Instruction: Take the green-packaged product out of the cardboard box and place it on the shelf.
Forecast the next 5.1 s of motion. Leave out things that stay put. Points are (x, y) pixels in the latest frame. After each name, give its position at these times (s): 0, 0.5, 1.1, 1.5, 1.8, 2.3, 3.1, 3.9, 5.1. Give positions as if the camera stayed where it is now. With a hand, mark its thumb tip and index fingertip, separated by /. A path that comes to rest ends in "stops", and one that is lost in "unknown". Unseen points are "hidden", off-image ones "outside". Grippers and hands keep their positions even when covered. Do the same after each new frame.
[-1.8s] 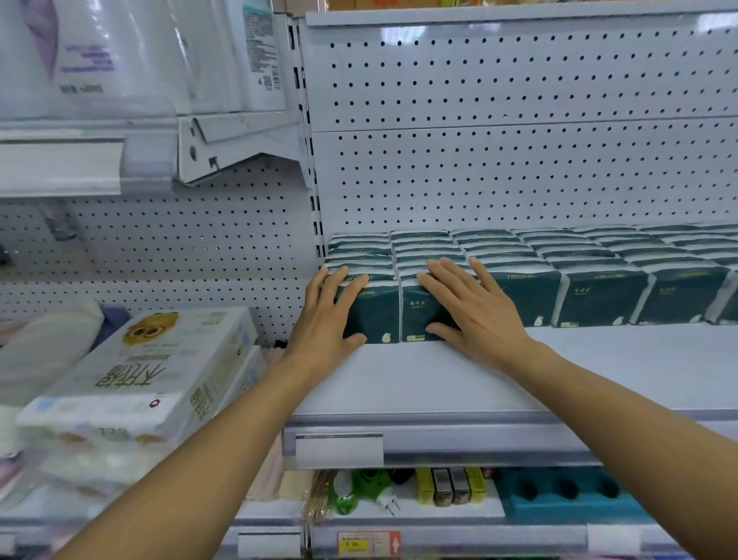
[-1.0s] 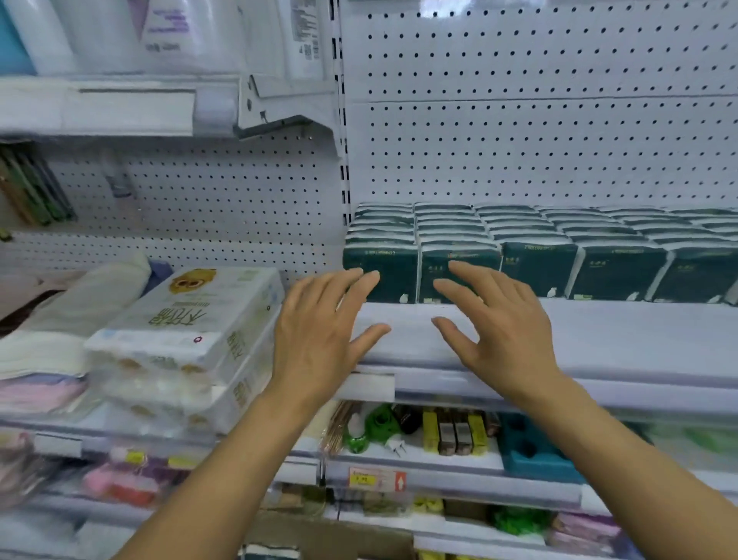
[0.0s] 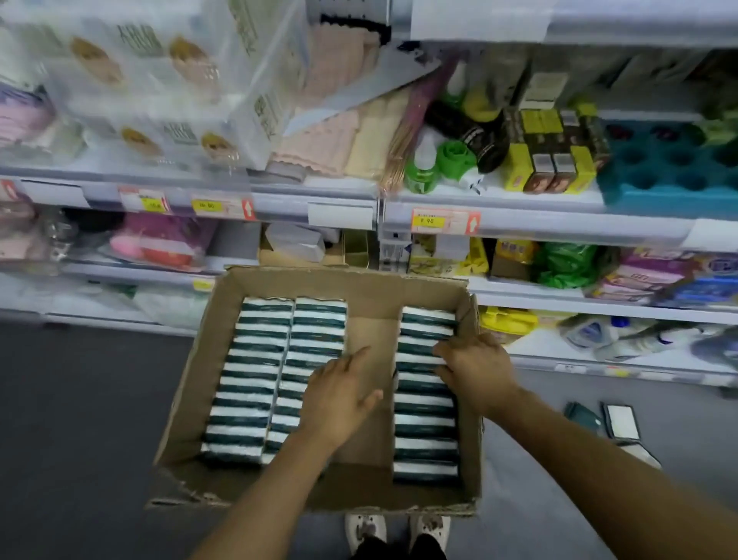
green tissue pack: (420, 350) (418, 348) (417, 344) (416, 319) (441, 294) outside outside outside outside
green tissue pack: (422, 386) (421, 386) (426, 387) (378, 383) (356, 347) (471, 161) outside outside outside
left hand: (380, 383)/(367, 339) (404, 387)/(401, 375) (410, 391)/(405, 383) (353, 357)/(353, 355) (315, 292)/(332, 302) (485, 21)/(471, 62) outside outside outside
right hand: (435, 359)/(432, 342) (430, 356)/(429, 357) (434, 350)/(427, 343) (445, 311)/(450, 317) (489, 258)/(482, 270) outside outside outside outside

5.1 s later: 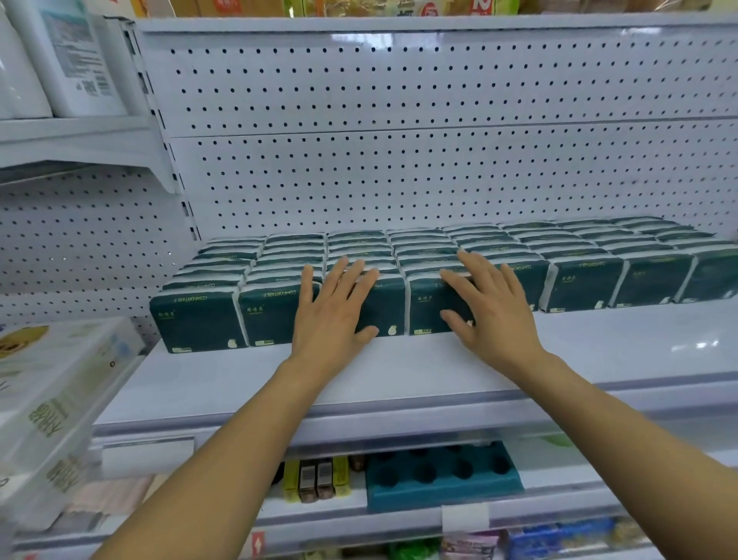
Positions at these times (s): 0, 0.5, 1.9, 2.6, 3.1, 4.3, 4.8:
green tissue pack: hidden hidden outside outside (316, 558) (531, 305) (510, 299)
green tissue pack: hidden hidden outside outside outside (524, 357) (516, 343)
left hand: (376, 321)/(371, 263) (236, 510)/(232, 443) outside outside outside (498, 308)/(497, 317) (491, 297)/(490, 305)
right hand: (446, 311)/(448, 276) (311, 490)/(322, 426) outside outside (349, 548)/(321, 538) (553, 314)/(544, 277) (532, 298)/(522, 268)

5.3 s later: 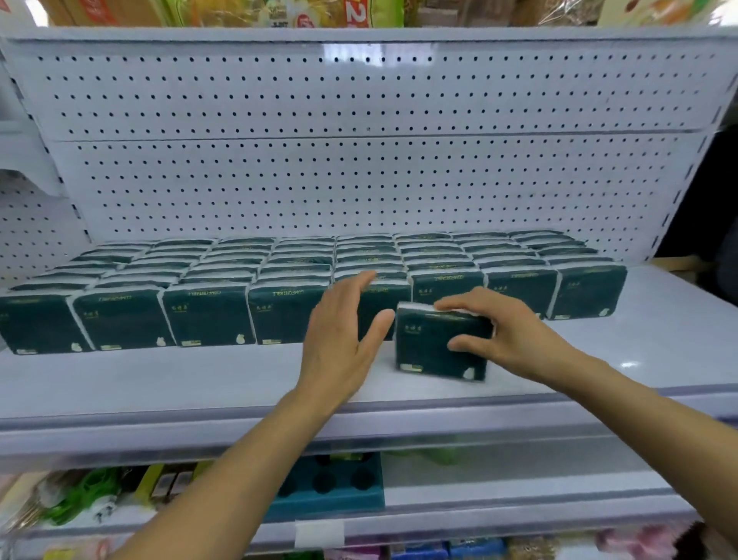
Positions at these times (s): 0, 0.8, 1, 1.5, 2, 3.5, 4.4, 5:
green tissue pack: (441, 342) (445, 306) stops
left hand: (389, 310)/(376, 272) (374, 329)/(381, 273) (378, 326)/(383, 270) (388, 355)/(361, 297) outside/(149, 519) outside outside outside/(233, 542)
right hand: (450, 344)/(437, 306) (454, 323)/(450, 280) (454, 322)/(449, 280) (440, 341)/(448, 293) outside/(245, 490) outside outside outside/(349, 500)

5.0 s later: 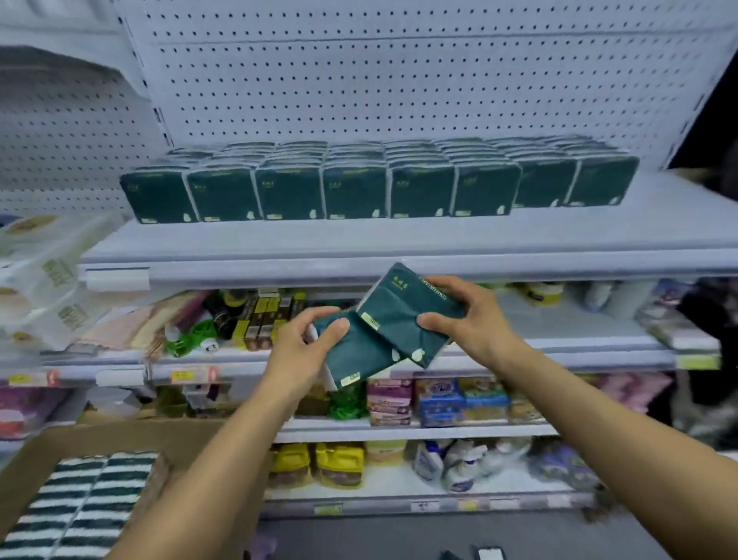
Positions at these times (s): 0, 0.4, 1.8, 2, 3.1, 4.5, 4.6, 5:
green tissue pack: (409, 313) (598, 232) (597, 150) (597, 150) (597, 150) hidden hidden hidden
green tissue pack: (356, 346) (517, 279) (553, 205) (581, 205) (609, 186) hidden hidden hidden
left hand: (345, 321)/(343, 311) (501, 254)/(497, 248) (549, 184)/(542, 173) (569, 173)/(562, 158) (549, 189)/(552, 144) (207, 435)/(183, 387) (166, 462)/(145, 418) (132, 540)/(126, 499)
right hand: (420, 322)/(421, 284) (601, 239)/(607, 206) (557, 196)/(544, 154) (579, 209)/(570, 171) (599, 193)/(606, 153) (275, 399)/(270, 366) (236, 417)/(234, 391) (187, 486)/(183, 469)

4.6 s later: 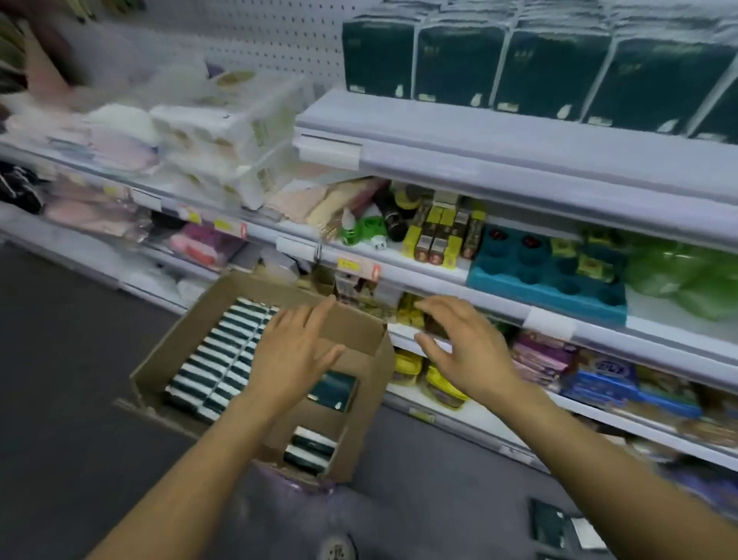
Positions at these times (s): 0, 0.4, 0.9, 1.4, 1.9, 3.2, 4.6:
green tissue pack: (332, 389) (332, 389) (329, 388) (331, 391) (326, 331) (362, 79) (330, 11)
green tissue pack: (314, 441) (314, 441) (316, 440) (323, 424) (300, 378) (248, 132) (317, 80)
left hand: (343, 349)/(329, 302) (292, 388)/(288, 354) (298, 443)/(314, 422) (315, 425)/(315, 416) (290, 367)/(285, 375) (235, 82)/(245, 105) (312, 9)/(318, 48)
right hand: (417, 334)/(416, 306) (341, 367)/(337, 350) (331, 382)/(333, 366) (328, 398)/(341, 377) (323, 337)/(337, 319) (361, 79)/(378, 39) (314, 75)/(320, 37)

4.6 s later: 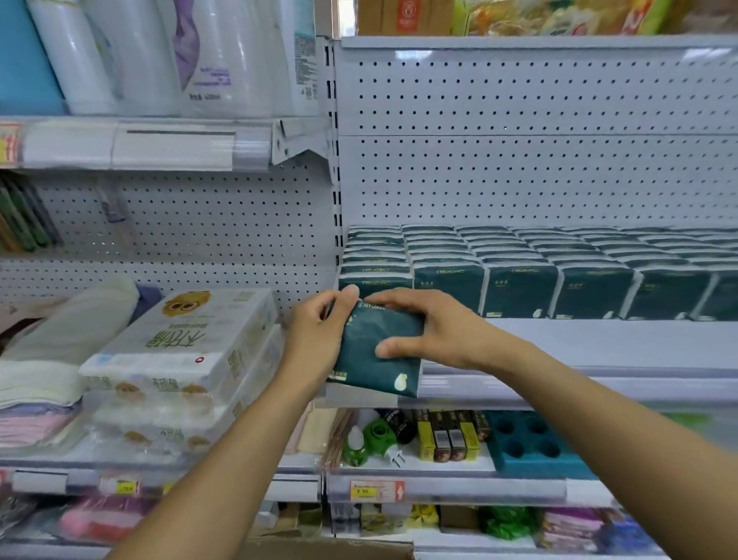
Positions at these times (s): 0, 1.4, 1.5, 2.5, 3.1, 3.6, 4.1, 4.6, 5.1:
green tissue pack: (376, 349) (444, 299) stops
green tissue pack: outside outside outside outside outside outside outside outside (352, 541)
green tissue pack: hidden hidden hidden hidden outside outside outside outside (273, 558)
left hand: (353, 285)/(359, 313) (378, 310)/(360, 261) (376, 310)/(354, 260) outside outside outside outside outside (270, 527)/(276, 527)
right hand: (376, 348)/(365, 307) (444, 310)/(446, 269) (440, 305)/(446, 266) outside outside outside outside outside outside/(359, 507)

